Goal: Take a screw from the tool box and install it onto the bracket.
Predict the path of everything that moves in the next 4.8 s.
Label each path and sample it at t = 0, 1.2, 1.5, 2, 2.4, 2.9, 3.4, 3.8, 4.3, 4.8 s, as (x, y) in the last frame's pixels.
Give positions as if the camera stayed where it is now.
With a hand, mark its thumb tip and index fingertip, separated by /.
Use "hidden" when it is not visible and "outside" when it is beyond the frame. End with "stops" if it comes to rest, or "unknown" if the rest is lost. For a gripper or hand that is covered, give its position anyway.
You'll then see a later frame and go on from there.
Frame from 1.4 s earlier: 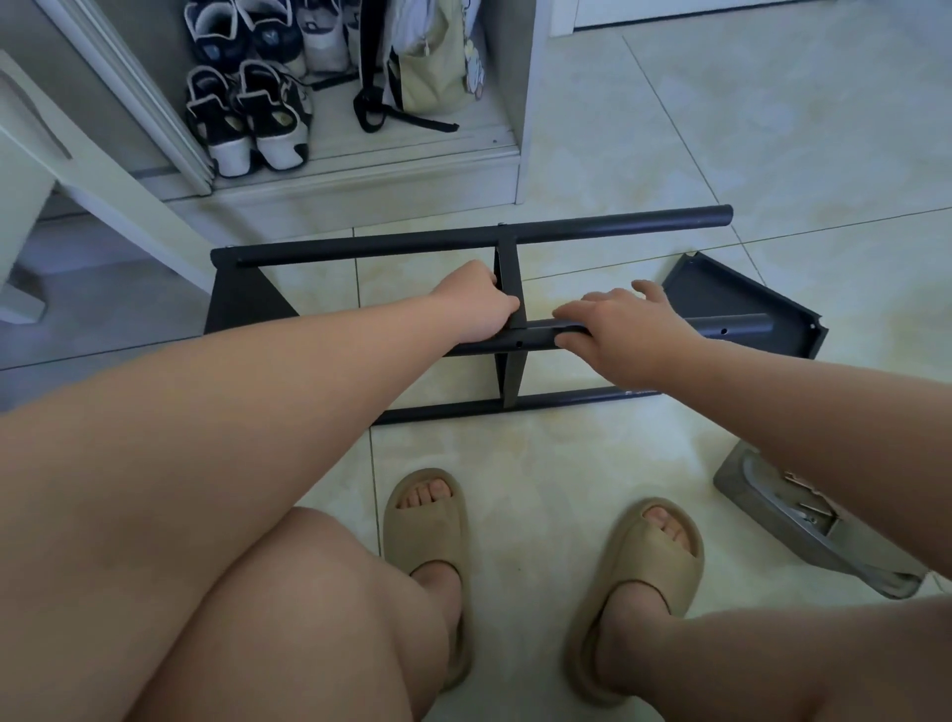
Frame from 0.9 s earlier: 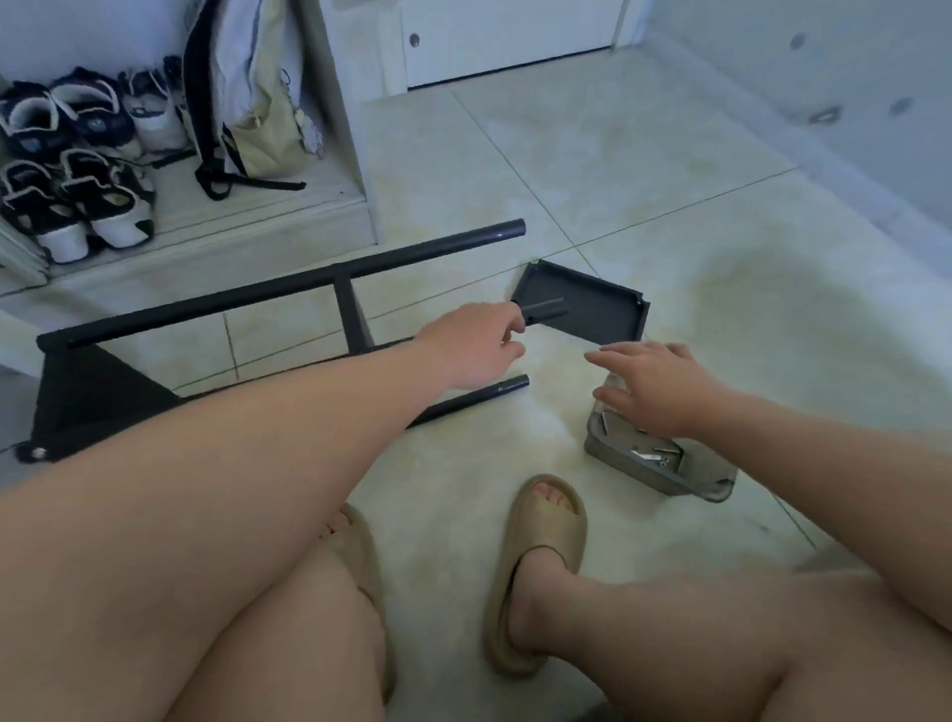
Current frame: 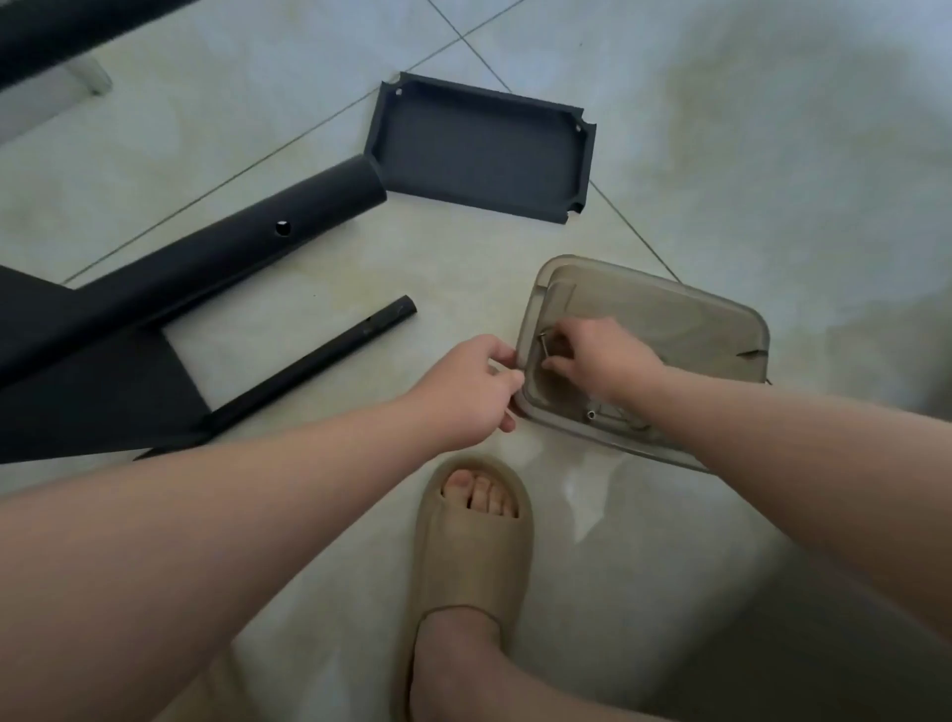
black metal rack frame: (104, 335) (104, 335) (75, 304) (144, 283) (114, 279) (108, 275) (92, 278) (74, 280) (51, 284) (80, 343)
silver screw: (544, 345) hidden outside outside outside outside outside hidden hidden hidden
left hand: (514, 371)/(517, 370) outside outside outside outside outside outside outside outside outside

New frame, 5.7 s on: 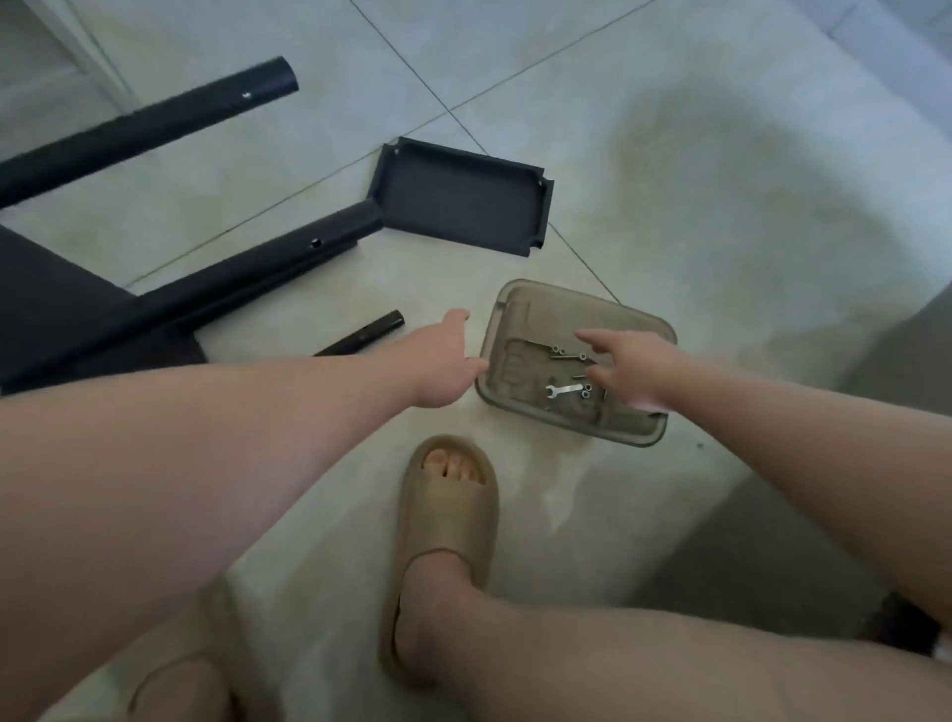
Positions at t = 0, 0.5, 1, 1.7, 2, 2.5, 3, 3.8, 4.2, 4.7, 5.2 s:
black metal rack frame: (89, 305) (89, 305) (89, 305) (89, 305) (89, 305) (121, 307) (140, 322) (245, 366) (252, 362) (269, 361) (271, 367)
silver screw: hidden hidden hidden hidden hidden outside (14, 408) (109, 511) (147, 490) (165, 480) (157, 488)
small silver nut: hidden hidden hidden (373, 284) outside hidden hidden hidden hidden (148, 424) hidden
left hand: (485, 356)/(462, 308) (491, 362)/(491, 352) (492, 363)/(489, 358) (296, 251)/(358, 307) outside/(63, 324) outside (3, 316)/outside (136, 420)/(153, 456) (88, 426)/(150, 406) (162, 400)/(153, 429) (183, 416)/(183, 413)
right hand: (585, 367)/(576, 327) (554, 397)/(539, 387) (553, 400)/(539, 390) (393, 288)/(365, 274) outside outside/(38, 357) (3, 394)/(53, 386) (96, 523)/(38, 302) (126, 503)/(72, 331) (141, 492)/(104, 327) (150, 495)/(111, 329)

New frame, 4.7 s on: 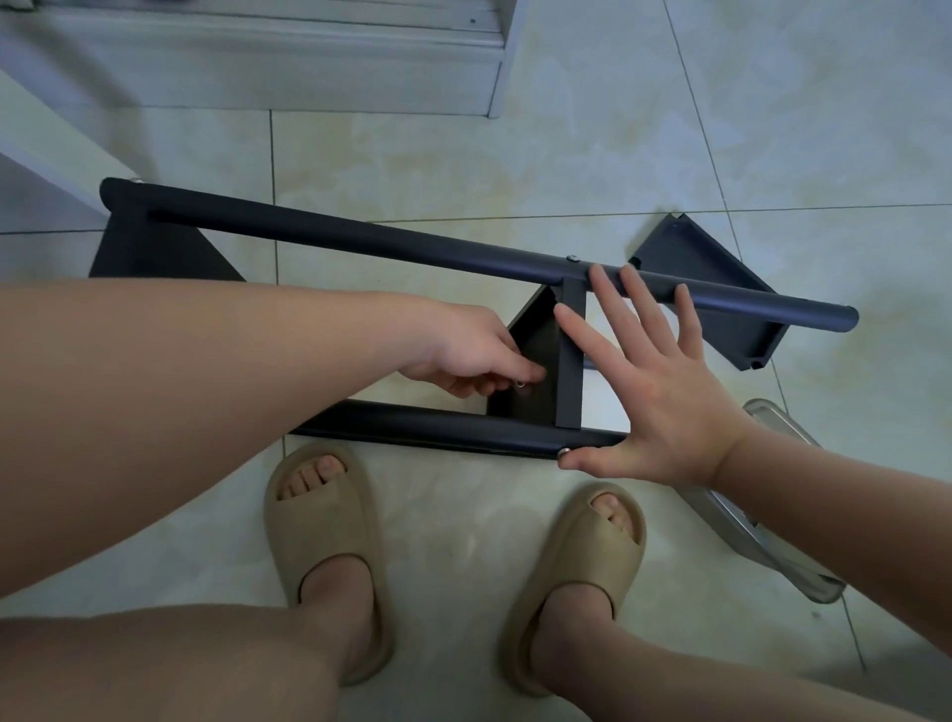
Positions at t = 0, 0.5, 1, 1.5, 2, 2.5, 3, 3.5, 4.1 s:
left hand: (541, 373)/(523, 391) (533, 389)/(535, 387) (537, 403)/(547, 403) (542, 416)/(555, 418) stops

